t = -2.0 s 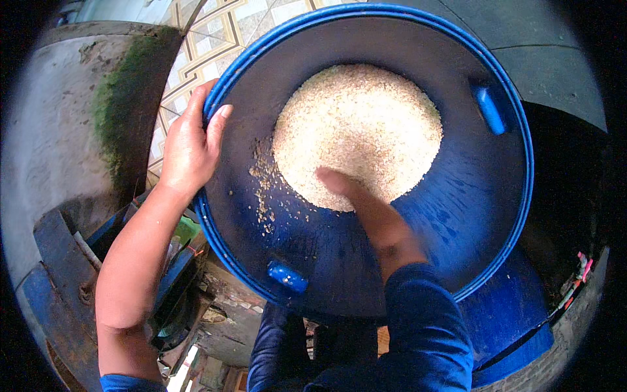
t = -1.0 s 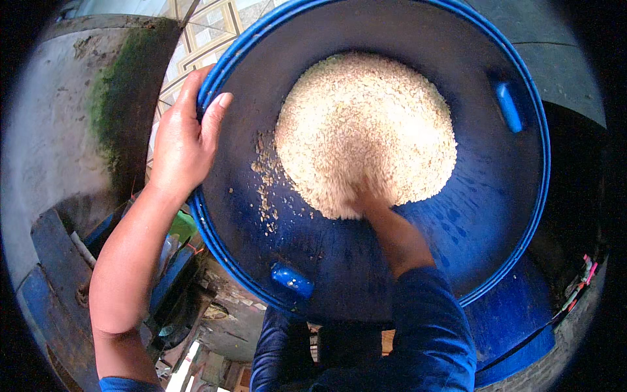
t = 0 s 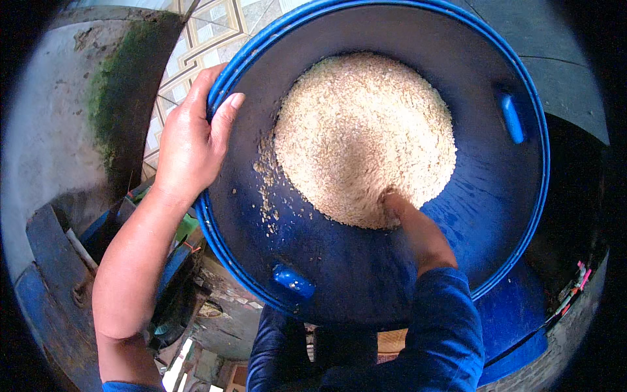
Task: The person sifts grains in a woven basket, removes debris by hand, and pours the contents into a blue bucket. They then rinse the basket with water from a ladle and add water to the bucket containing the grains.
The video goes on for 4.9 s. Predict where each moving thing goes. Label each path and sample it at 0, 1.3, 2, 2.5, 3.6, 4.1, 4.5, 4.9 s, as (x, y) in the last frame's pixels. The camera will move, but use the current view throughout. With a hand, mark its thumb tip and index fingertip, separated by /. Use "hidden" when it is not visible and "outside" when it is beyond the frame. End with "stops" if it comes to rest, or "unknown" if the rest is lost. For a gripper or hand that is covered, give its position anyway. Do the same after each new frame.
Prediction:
blue plastic barrel of grains: (370, 162) (378, 168) (371, 169) (369, 170) (383, 179) (381, 179) (375, 174) (370, 174)
left hand: (239, 97)/(229, 71) (235, 97)/(224, 73) (223, 96)/(206, 73) (224, 94)/(206, 73) (248, 101)/(241, 77) (243, 104)/(236, 79) (236, 97)/(220, 71) (229, 96)/(208, 72)
right hand: (377, 208)/(375, 188) (400, 165)/(405, 165) (411, 159)/(415, 154) (406, 156)/(411, 152) (391, 161)/(389, 155) (481, 76)/(486, 77) (422, 195)/(425, 195) (412, 191)/(419, 190)

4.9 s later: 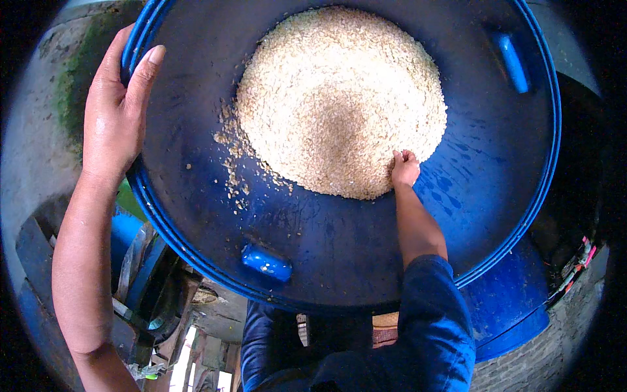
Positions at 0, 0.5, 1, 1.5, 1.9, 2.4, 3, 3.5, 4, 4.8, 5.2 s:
blue plastic barrel of grains: (340, 127) (348, 128) (339, 127) (335, 128) (344, 127) (358, 135) (365, 142) (364, 144) (362, 143) (354, 135) (350, 136)
pinch of grains and debris: hidden hidden hidden hidden (396, 138) (381, 95) (354, 123) (454, 99) hidden hidden hidden
left hand: (161, 53)/(144, 35) (168, 55)/(155, 34) (160, 49)/(149, 27) (159, 54)/(146, 35) (164, 51)/(150, 28) (183, 57)/(178, 29) (190, 60)/(185, 35) (190, 57)/(184, 29) (187, 61)/(180, 34) stops
right hand: (397, 153)/(404, 153) (394, 144)/(396, 148) (397, 145)/(401, 145) (393, 141)/(400, 140) (391, 135)/(393, 136) (382, 94)/(372, 90) (358, 128)/(324, 89) (438, 115)/(427, 92) (376, 132)/(380, 133) (215, 86)/(224, 72) (321, 164)/(325, 163)

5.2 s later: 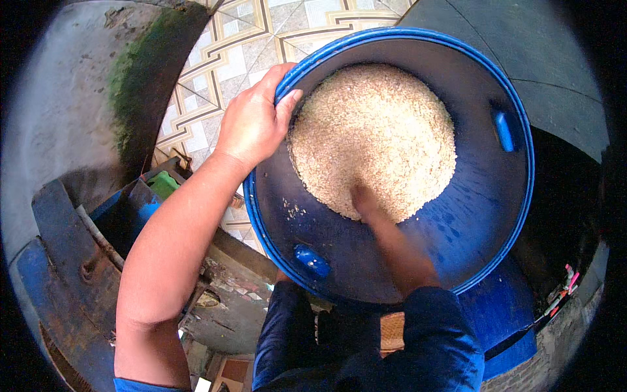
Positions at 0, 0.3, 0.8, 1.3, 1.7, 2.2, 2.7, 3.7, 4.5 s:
blue plastic barrel of grains: (388, 167) (392, 166) (390, 168) (400, 171) (395, 173) (398, 173) (404, 178) stops
left hand: (297, 93)/(292, 70) (300, 87)/(293, 64) (294, 88)/(289, 65) (292, 85)/(281, 59) (260, 142)/(253, 134) (253, 119)/(242, 113) (345, 279)/(365, 242) (355, 244)/(346, 209) (378, 304)/(349, 275)
right hand: (348, 188)/(351, 187) (314, 155)/(313, 131) (364, 168)/(366, 174) (374, 216)/(389, 193) (496, 240)/(490, 240) (504, 249)/(502, 241) (326, 258)/(326, 232) (500, 347)/(497, 337) (531, 319)/(520, 316)

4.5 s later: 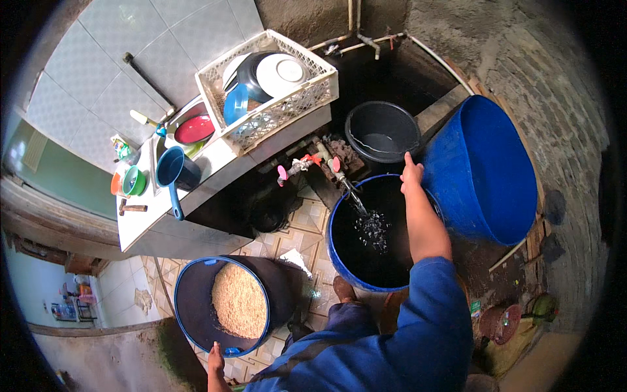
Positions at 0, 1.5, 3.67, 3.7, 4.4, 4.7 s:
black plastic bucket: (382, 134) (405, 224) (217, 316) (213, 318) (213, 312) (211, 323)
left hand: (215, 341)/(221, 344) (240, 327)/(244, 329) (238, 297)/(245, 295) (237, 297)/(244, 296) (210, 322)/(209, 318) (201, 345)/(187, 335)
right hand: (407, 153)/(417, 165) (422, 233)/(428, 230) (240, 304)/(231, 298) (233, 304)/(225, 300) (226, 304)/(217, 292) (231, 282)/(233, 293)

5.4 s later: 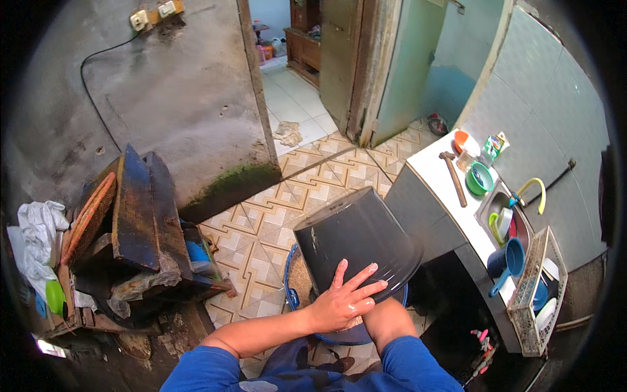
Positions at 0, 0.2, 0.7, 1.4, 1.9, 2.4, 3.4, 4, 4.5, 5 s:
black plastic bucket: (358, 245) (362, 242) (400, 284) outside outside outside outside (400, 323) (405, 304) (414, 270)
left hand: (362, 306)/(360, 310) (365, 314)/(356, 316) (374, 302)/(372, 277) (410, 376)/(411, 370) (388, 351)/(385, 352) (388, 349)/(384, 348) (372, 335)/(369, 335) (341, 296)/(342, 296) (347, 294)/(352, 298) (365, 283)/(367, 286)
right hand: (378, 242)/(356, 229) (377, 231)/(354, 220) (413, 325)/(409, 318) outside outside outside outside (427, 346)/(433, 335) (431, 323)/(435, 324) (413, 319)/(417, 322)

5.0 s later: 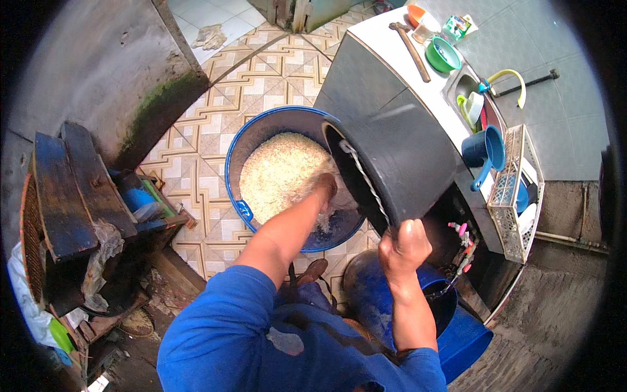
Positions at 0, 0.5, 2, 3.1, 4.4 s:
black plastic bucket: (392, 169) (426, 193) (414, 316) (421, 331) (370, 215)
left hand: (329, 181)/(332, 183) (296, 158)/(301, 165) (297, 200)/(294, 197) (292, 206)/(290, 204) (302, 189)/(308, 191)
right hand: (395, 233)/(401, 238) (414, 285)/(417, 285) (407, 328)/(411, 329) (420, 358)/(430, 351) (407, 244)/(413, 227)

